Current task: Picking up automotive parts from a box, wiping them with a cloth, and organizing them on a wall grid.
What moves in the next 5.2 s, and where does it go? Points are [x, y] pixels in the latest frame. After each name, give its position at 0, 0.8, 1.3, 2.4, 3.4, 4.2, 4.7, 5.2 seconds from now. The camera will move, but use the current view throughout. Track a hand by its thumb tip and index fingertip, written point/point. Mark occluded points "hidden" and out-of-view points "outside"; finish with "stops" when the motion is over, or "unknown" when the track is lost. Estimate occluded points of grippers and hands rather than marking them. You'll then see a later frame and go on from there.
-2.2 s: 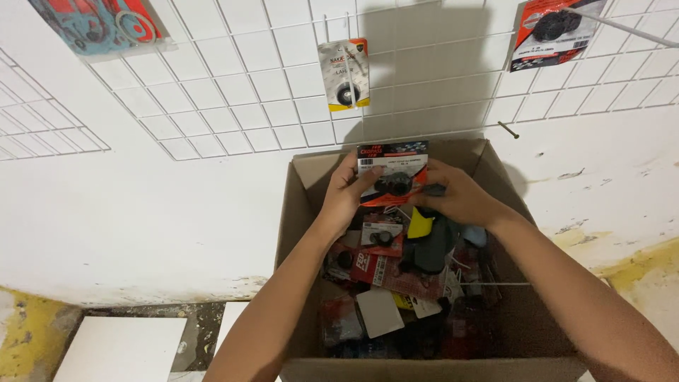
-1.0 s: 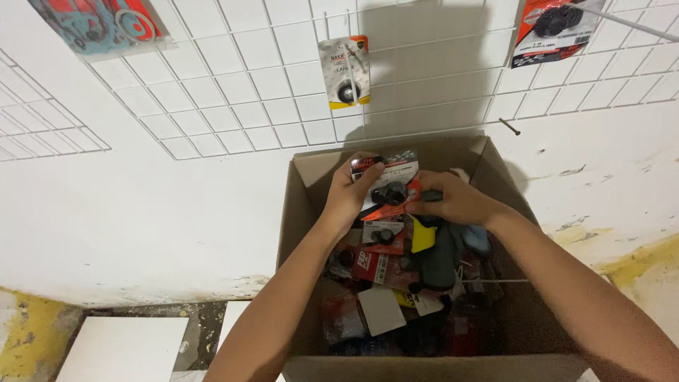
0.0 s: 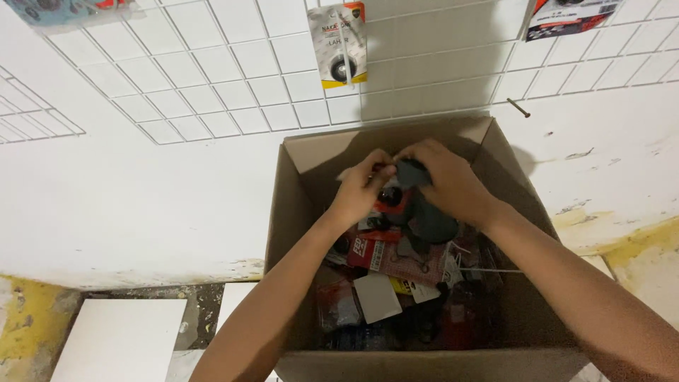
yellow and grey cloth: [426, 207] [424, 187] [428, 191] [427, 219] [419, 171] [405, 187] [400, 192] [399, 191]
red and white packet of black rubber parts: [389, 194] [402, 249] [402, 249] [402, 249] hidden hidden hidden hidden
red and white packet with round black cap: hidden hidden hidden [383, 205] [356, 230] [356, 230] hidden hidden
red Federal gasket packet: [387, 258] [387, 258] [387, 258] [387, 258] [387, 258] [387, 258] [370, 205] [348, 219]
left hand: [393, 166]/[394, 166] [338, 233]/[349, 224] [348, 233]/[354, 219] [380, 177]/[384, 174] [400, 279]/[423, 267] [407, 281]/[435, 277] [412, 248]/[425, 233] [413, 299]/[420, 274]
right hand: [422, 181]/[401, 150] [415, 208]/[395, 191] [416, 212]/[390, 200] [413, 192]/[406, 166] [436, 182]/[423, 153] [421, 197]/[406, 168] [422, 197]/[404, 172] [417, 198]/[400, 175]

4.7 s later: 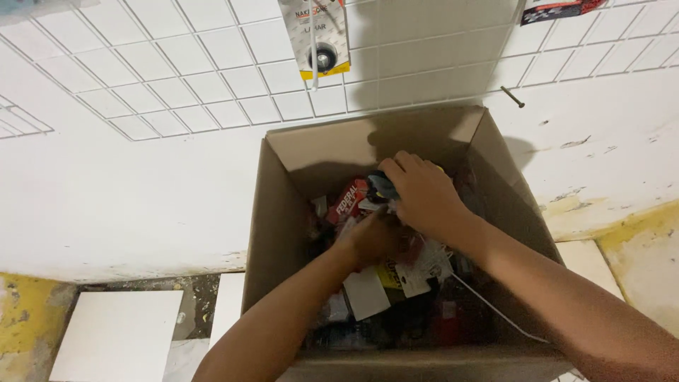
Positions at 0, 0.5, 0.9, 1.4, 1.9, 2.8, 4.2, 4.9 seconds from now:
yellow and grey cloth: [382, 188] [381, 187] [380, 189] [424, 202] [397, 217] [394, 195] [411, 231] [407, 227]
white and yellow bearing card: hidden hidden hidden [389, 230] [359, 188] [381, 156] [364, 175] [365, 199]
red Federal gasket packet: [348, 204] [324, 217] stops
pink gasket packet: hidden [406, 245] [405, 243] [359, 275] stops
left hand: [399, 244]/[411, 229] [400, 296]/[407, 269] [404, 270]/[402, 266] [370, 208]/[385, 198] [350, 150]/[351, 153] [375, 170]/[379, 166] [380, 202]/[360, 162] [376, 216]/[351, 165]
right hand: [405, 193]/[385, 167] [400, 194]/[381, 171] [403, 193]/[381, 168] [414, 167]/[408, 137] [382, 183]/[387, 163] [399, 147]/[411, 134] [391, 180]/[360, 166] [389, 175]/[357, 161]

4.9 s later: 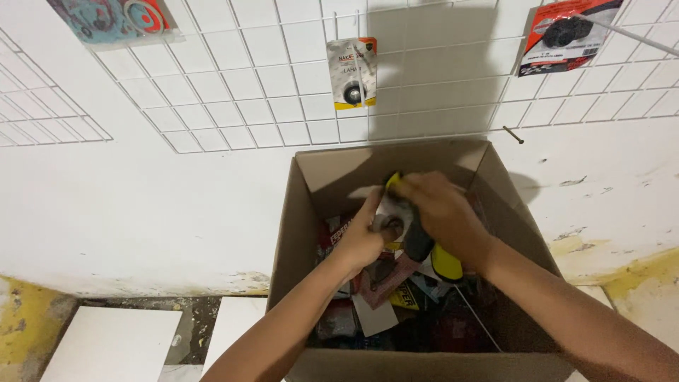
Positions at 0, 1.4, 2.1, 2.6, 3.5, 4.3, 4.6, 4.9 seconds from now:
yellow and grey cloth: [430, 242] [427, 253] [428, 233] [435, 253] [442, 227] [434, 239] [450, 240] [451, 236]
white and yellow bearing card: [392, 218] [373, 197] [372, 195] [368, 187] [390, 196] [399, 188] [402, 194] [401, 199]
left hand: [402, 232]/[379, 189] [368, 190]/[359, 184] [361, 178]/[346, 182] [359, 194]/[353, 184] [379, 197]/[364, 177] [402, 217]/[396, 182] [401, 220]/[401, 197] [403, 220]/[401, 199]
right hand: [415, 197]/[388, 184] [392, 241]/[375, 232] [391, 234]/[377, 227] [409, 219]/[394, 213] [424, 200]/[410, 192] [418, 196]/[407, 178] [425, 191]/[404, 180] [426, 190]/[409, 180]

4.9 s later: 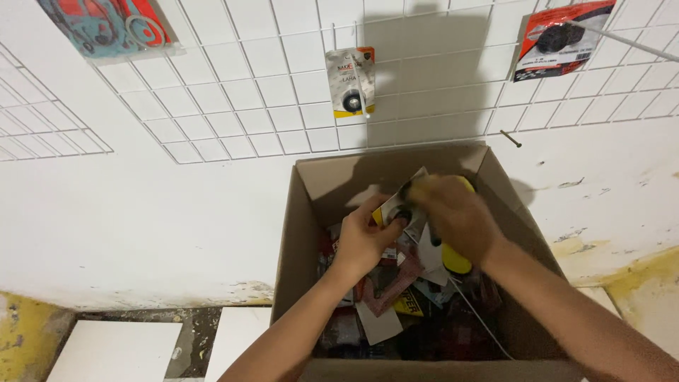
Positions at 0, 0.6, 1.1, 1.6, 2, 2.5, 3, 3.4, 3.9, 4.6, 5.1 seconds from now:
yellow and grey cloth: [451, 239] [451, 220] [448, 257] [447, 251] [438, 260] [440, 235] [443, 240] [446, 222] [409, 249] [419, 281] [419, 267]
white and yellow bearing card: [400, 202] [386, 212] [386, 189] [379, 187] [369, 186] [381, 191] [405, 209] [402, 205] [385, 214] [383, 220] [384, 223]
left hand: [402, 223]/[401, 202] [398, 224]/[391, 208] [388, 207]/[380, 194] [383, 200]/[371, 197] [381, 196]/[369, 195] [386, 201]/[361, 176] [403, 227]/[394, 196] [399, 216]/[388, 193] [380, 191]/[373, 194] [357, 185]/[386, 193] [363, 184]/[388, 195]
right hand: [426, 193]/[408, 183] [414, 212]/[398, 203] [419, 204]/[407, 192] [401, 232]/[394, 225] [406, 224]/[398, 218] [425, 198]/[409, 187] [422, 186]/[409, 174] [438, 165]/[441, 164] [399, 224]/[395, 199] [401, 238]/[377, 221] [402, 215]/[382, 210]

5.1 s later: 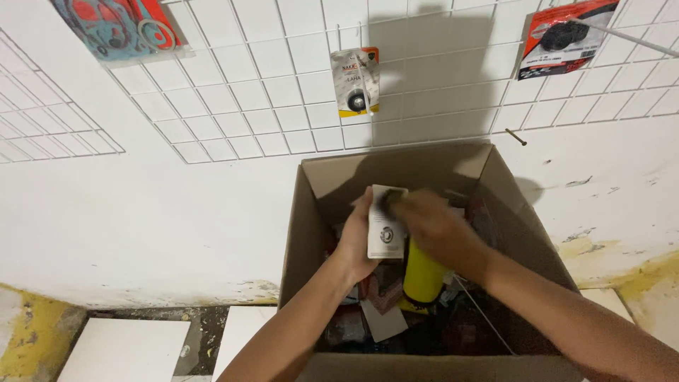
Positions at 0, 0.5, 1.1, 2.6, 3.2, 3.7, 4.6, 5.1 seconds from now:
yellow and grey cloth: [422, 265] [425, 279] [413, 303] [423, 296] [400, 308] [417, 301] [422, 309] [438, 276]
white and yellow bearing card: [387, 222] [383, 212] [379, 234] [376, 255] [363, 254] [381, 257] [379, 248] [388, 233]
left hand: [367, 184]/[392, 194] [350, 176]/[391, 184] [346, 223]/[393, 225] [349, 242]/[385, 215] [329, 246]/[382, 237] [352, 243]/[394, 229] [347, 230]/[394, 227] [352, 197]/[384, 198]
right hand: [406, 214]/[386, 209] [415, 230]/[408, 216] [393, 298]/[379, 270] [377, 280]/[363, 244] [400, 319]/[368, 289] [398, 301]/[374, 280] [399, 270]/[383, 261] [417, 222]/[396, 224]

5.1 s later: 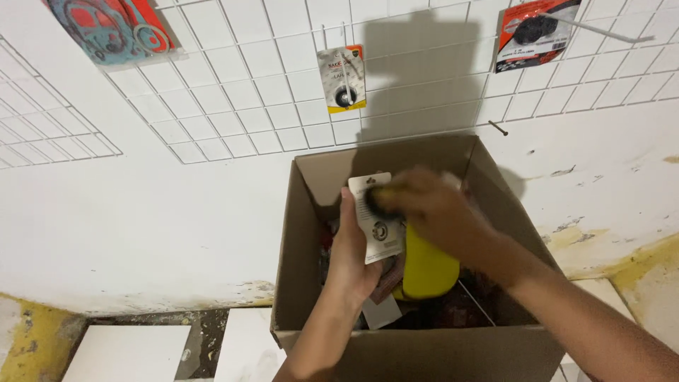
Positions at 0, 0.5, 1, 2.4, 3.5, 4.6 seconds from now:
yellow and grey cloth: [426, 257] [430, 240] [419, 241] [431, 215] [431, 225] [419, 258]
white and yellow bearing card: [378, 218] [374, 214] [380, 224] [381, 176] [409, 194] [372, 170]
left hand: [342, 183]/[373, 186] [340, 172]/[366, 183] [346, 191]/[386, 190] [359, 166]/[367, 166] [394, 191]/[399, 165] [352, 179]/[353, 164]
right hand: [405, 206]/[386, 209] [404, 194]/[397, 200] [405, 196]/[387, 200] [434, 165]/[430, 152] [427, 177]/[407, 166] [409, 210]/[387, 203]

